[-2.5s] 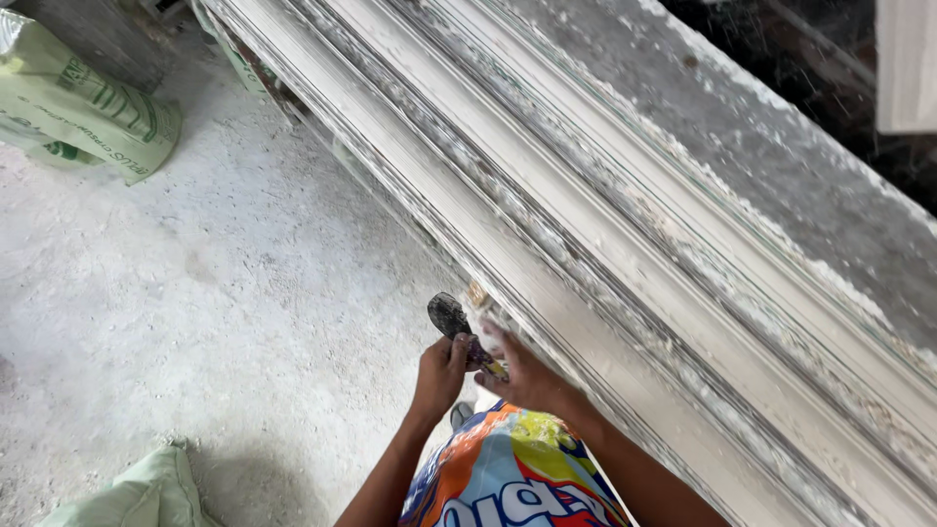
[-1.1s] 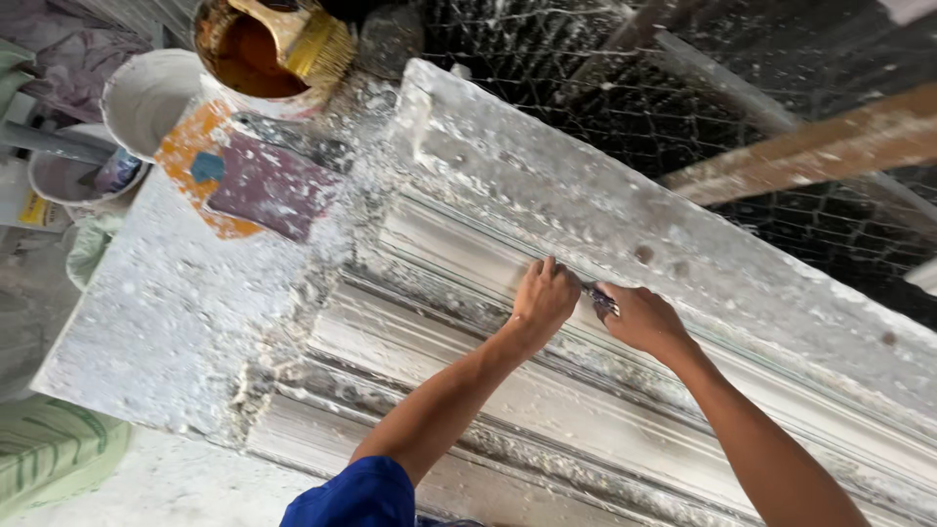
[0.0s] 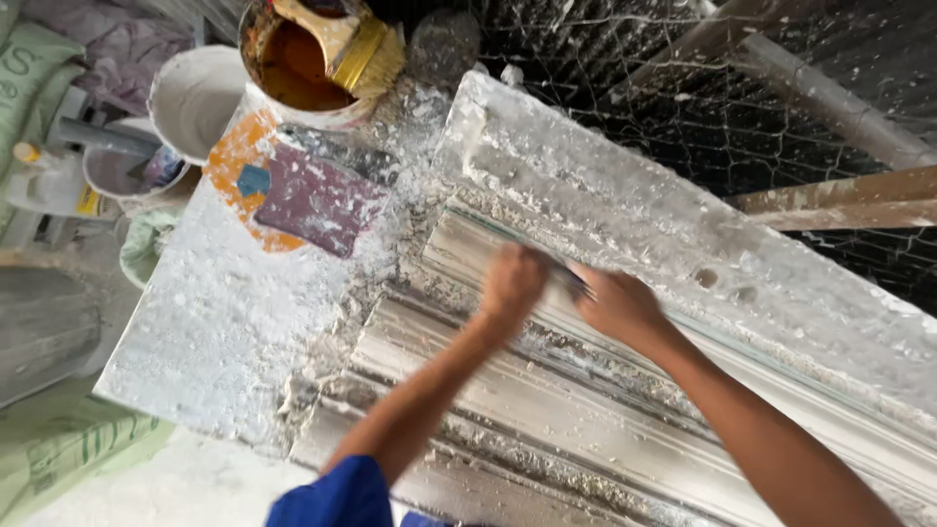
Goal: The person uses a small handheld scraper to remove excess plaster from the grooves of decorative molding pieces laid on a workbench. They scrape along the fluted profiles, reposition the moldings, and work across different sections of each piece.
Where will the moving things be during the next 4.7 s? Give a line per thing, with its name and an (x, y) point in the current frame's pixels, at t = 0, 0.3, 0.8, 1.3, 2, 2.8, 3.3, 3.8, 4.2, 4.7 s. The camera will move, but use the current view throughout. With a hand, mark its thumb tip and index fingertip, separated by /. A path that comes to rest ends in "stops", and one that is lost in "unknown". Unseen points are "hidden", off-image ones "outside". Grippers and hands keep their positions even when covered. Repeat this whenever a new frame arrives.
small metal hand scraper: (564, 274) (504, 243) (484, 213) (510, 224) (502, 225) (591, 266) (584, 267) (620, 277) (631, 301) (641, 308)
left hand: (526, 269)/(524, 271) (471, 248)/(485, 217) (474, 269)/(458, 232) (468, 265)/(455, 227) (481, 251)/(471, 245) (575, 253)/(571, 253) (563, 255)/(560, 252) (607, 279)/(598, 271) (610, 299)/(619, 291) (625, 321)/(628, 309)
right hand: (567, 289)/(567, 262) (516, 258)/(519, 242) (503, 232)/(502, 236) (520, 242)/(535, 237) (653, 349)/(663, 325) (694, 418)/(719, 396) (680, 416)/(712, 397) (676, 408)/(713, 389) (671, 407)/(703, 392) (668, 405)/(705, 389)

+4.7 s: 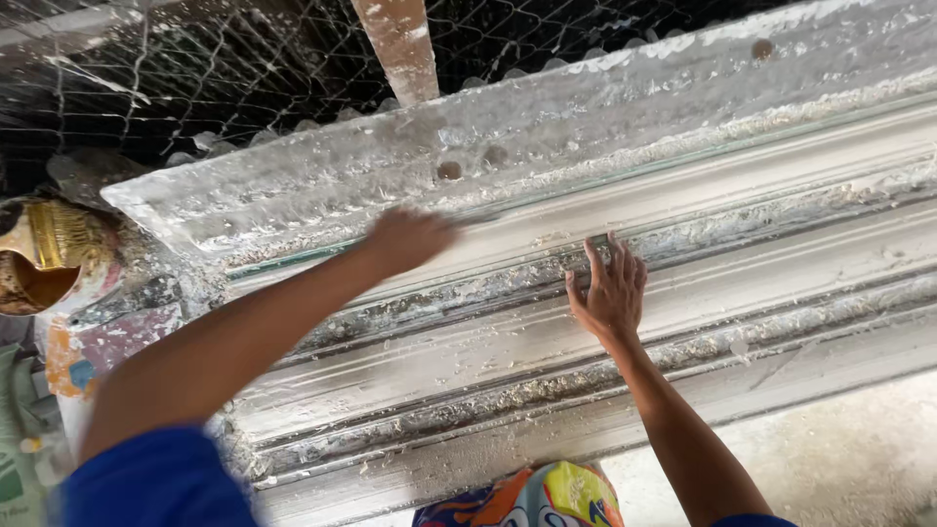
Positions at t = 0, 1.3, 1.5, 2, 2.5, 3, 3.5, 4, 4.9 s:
small metal hand scraper: (463, 221) (608, 155) (600, 169) (700, 160) (755, 150) (620, 153) (676, 163) (873, 108) (804, 108)
left hand: (455, 242)/(458, 229) (599, 178)/(593, 173) (592, 184)/(597, 173) (685, 170)/(674, 173) (735, 163)/(721, 168) (620, 162)/(602, 143) (651, 178)/(677, 158) (863, 114)/(847, 116) (809, 119)/(795, 97)
right hand: (570, 271)/(590, 234) (734, 214)/(757, 176) (741, 217)/(763, 180) (733, 232)/(758, 195) (728, 230)/(752, 196) (833, 215)/(833, 190) (907, 193)/(924, 159) (912, 190)/outside (914, 183)/outside

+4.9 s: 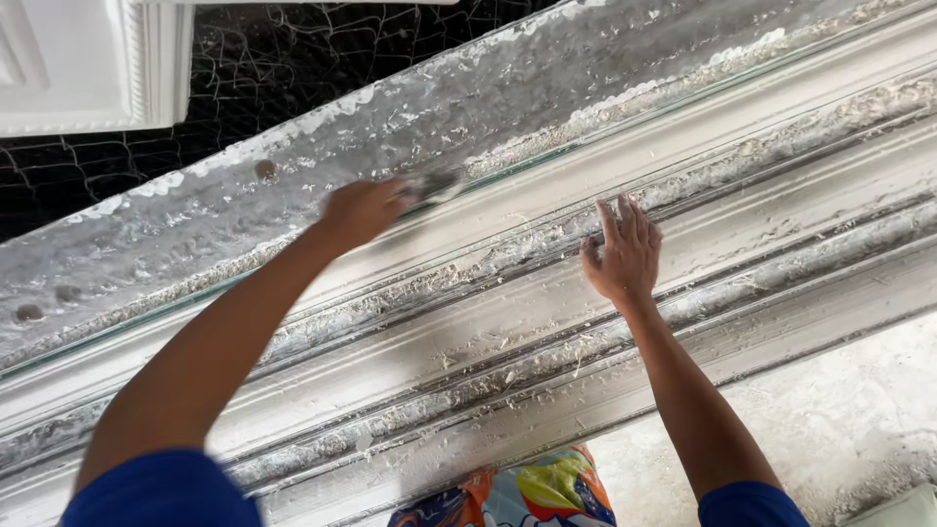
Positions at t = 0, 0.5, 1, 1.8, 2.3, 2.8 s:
small metal hand scraper: (422, 187) (609, 110) (553, 164) (721, 97) (537, 148) (587, 144)
left hand: (419, 200)/(420, 175) (603, 120)/(582, 121) (538, 183)/(544, 167) (698, 106)/(696, 106) (536, 156)/(524, 163) (548, 163)/(575, 136)
right hand: (586, 235)/(601, 194) (593, 240)/(599, 207) (751, 166)/(760, 128) (757, 164)/(766, 122) (751, 170)/(761, 127) (749, 164)/(757, 125)

